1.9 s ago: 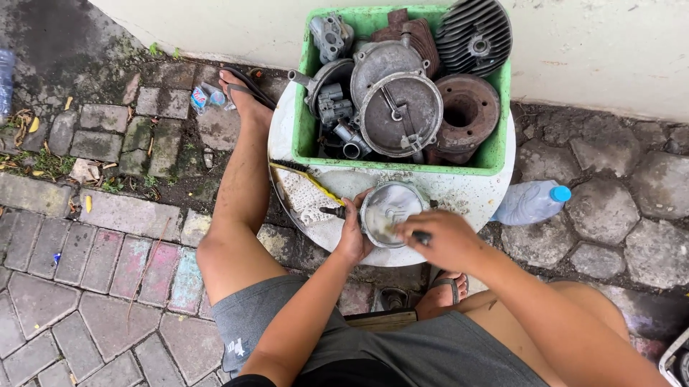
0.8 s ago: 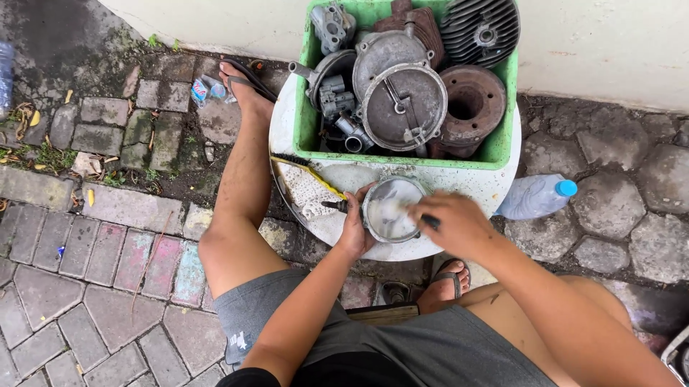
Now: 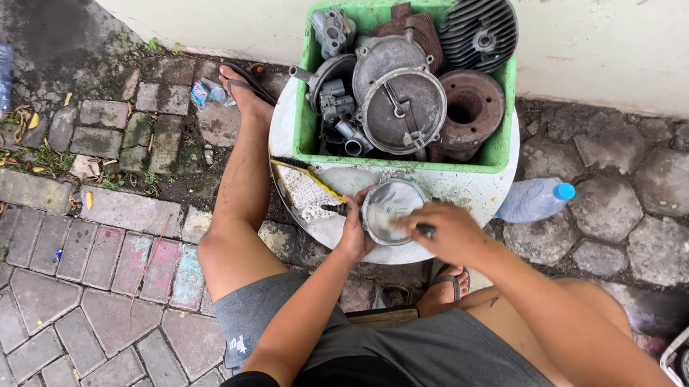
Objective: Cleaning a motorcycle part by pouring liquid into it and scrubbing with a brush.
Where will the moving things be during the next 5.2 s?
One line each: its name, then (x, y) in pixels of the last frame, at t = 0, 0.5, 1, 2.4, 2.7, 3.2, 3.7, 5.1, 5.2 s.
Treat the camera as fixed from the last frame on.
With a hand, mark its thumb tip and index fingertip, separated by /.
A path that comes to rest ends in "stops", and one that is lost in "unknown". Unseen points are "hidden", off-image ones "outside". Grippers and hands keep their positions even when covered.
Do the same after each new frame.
small black-handled brush: (413, 227) (401, 238) (424, 210) (414, 225) (409, 234) (425, 211) (409, 235) (429, 214) (414, 234)
right hand: (405, 230)/(402, 229) (395, 245)/(388, 240) (415, 215)/(413, 206) (409, 231)/(404, 228) (402, 240)/(398, 233) (418, 215)/(413, 208) (401, 241)/(395, 237) (424, 217)/(415, 204) (410, 241)/(398, 230)

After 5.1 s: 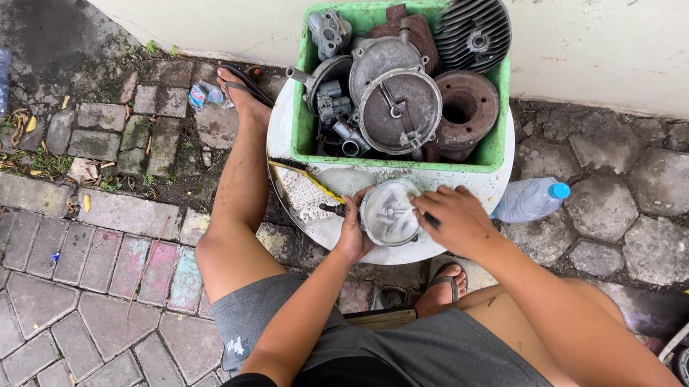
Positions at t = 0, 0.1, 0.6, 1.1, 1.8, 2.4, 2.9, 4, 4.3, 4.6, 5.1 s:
small black-handled brush: (424, 213) (409, 233) (422, 215) (419, 213) (411, 229) (410, 231) (426, 211) (424, 212) (421, 213) (418, 218) (426, 208)
right hand: (419, 216)/(410, 204) (406, 240)/(394, 230) (416, 220)/(404, 214) (412, 218)/(405, 210) (406, 234)/(399, 231) (403, 236)/(396, 235) (420, 216)/(415, 207) (418, 216)/(411, 207) (414, 214)/(410, 207) (412, 225)/(404, 220) (419, 213)/(419, 208)

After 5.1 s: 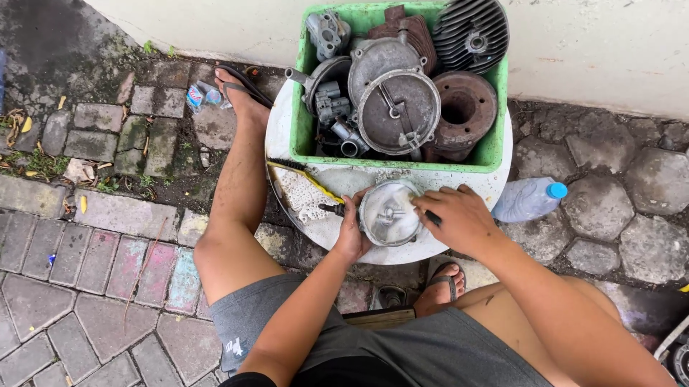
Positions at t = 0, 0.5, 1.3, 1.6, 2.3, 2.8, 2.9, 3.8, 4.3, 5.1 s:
small black-handled brush: (425, 211) (413, 226) (411, 211) (412, 225) (409, 227) (403, 242) (408, 233) (417, 215) (408, 233) (408, 234)
right hand: (419, 215)/(418, 211) (406, 230)/(398, 226) (404, 213)/(403, 208) (402, 232)/(392, 225) (400, 231)/(394, 230) (398, 249)/(390, 247) (400, 236)/(392, 234) (412, 221)/(406, 217) (399, 239)/(392, 238) (399, 241)/(393, 236)

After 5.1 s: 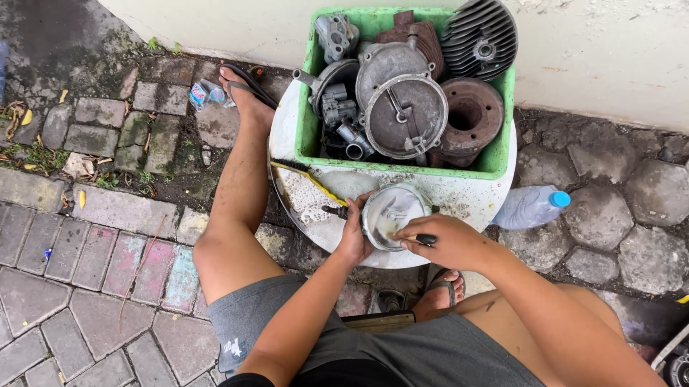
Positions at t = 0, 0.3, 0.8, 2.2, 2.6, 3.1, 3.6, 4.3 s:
small black-handled brush: (412, 238) (412, 235) (415, 229) (426, 211) (410, 231) (426, 211) (410, 237) (428, 211)
right hand: (404, 244)/(397, 239) (407, 242)/(399, 239) (406, 234)/(399, 231) (418, 214)/(414, 208) (403, 236)/(396, 235) (420, 212)/(412, 205) (399, 243)/(390, 241) (421, 215)/(417, 208)

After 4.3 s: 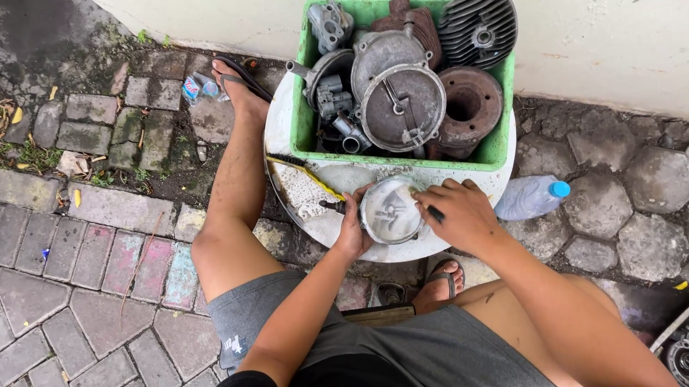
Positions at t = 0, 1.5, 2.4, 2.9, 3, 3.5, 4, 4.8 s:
small black-handled brush: (427, 206) (429, 211) (428, 210) (425, 211) (421, 215) (427, 205) (415, 223) (410, 234)
right hand: (420, 211)/(416, 203) (421, 216)/(413, 209) (420, 215)/(412, 206) (419, 215)/(411, 210) (416, 218)/(408, 213) (421, 210)/(418, 202) (404, 226)/(397, 225) (404, 240)/(394, 239)

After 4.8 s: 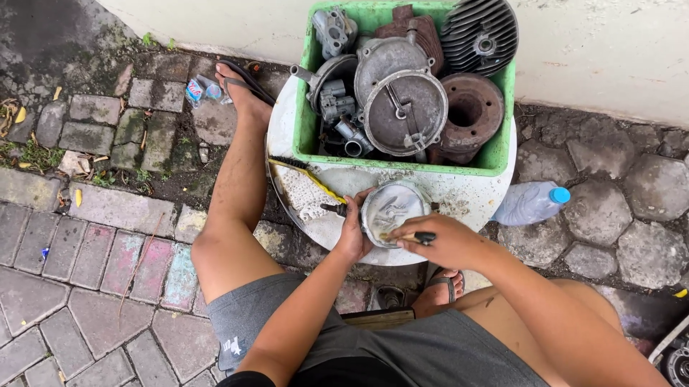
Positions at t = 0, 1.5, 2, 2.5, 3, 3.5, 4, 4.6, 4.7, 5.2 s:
small black-handled brush: (410, 236) (412, 226) (417, 223) (408, 211) (400, 229) (410, 213) (410, 232) (404, 234) (422, 199) (400, 235)
right hand: (405, 242)/(394, 241) (398, 228)/(391, 229) (411, 229)/(407, 224) (396, 215)/(390, 208) (391, 235)/(390, 224) (401, 214)/(397, 204) (396, 238)/(391, 229) (394, 238)/(384, 232) (415, 203)/(407, 195) (392, 239)/(387, 239)

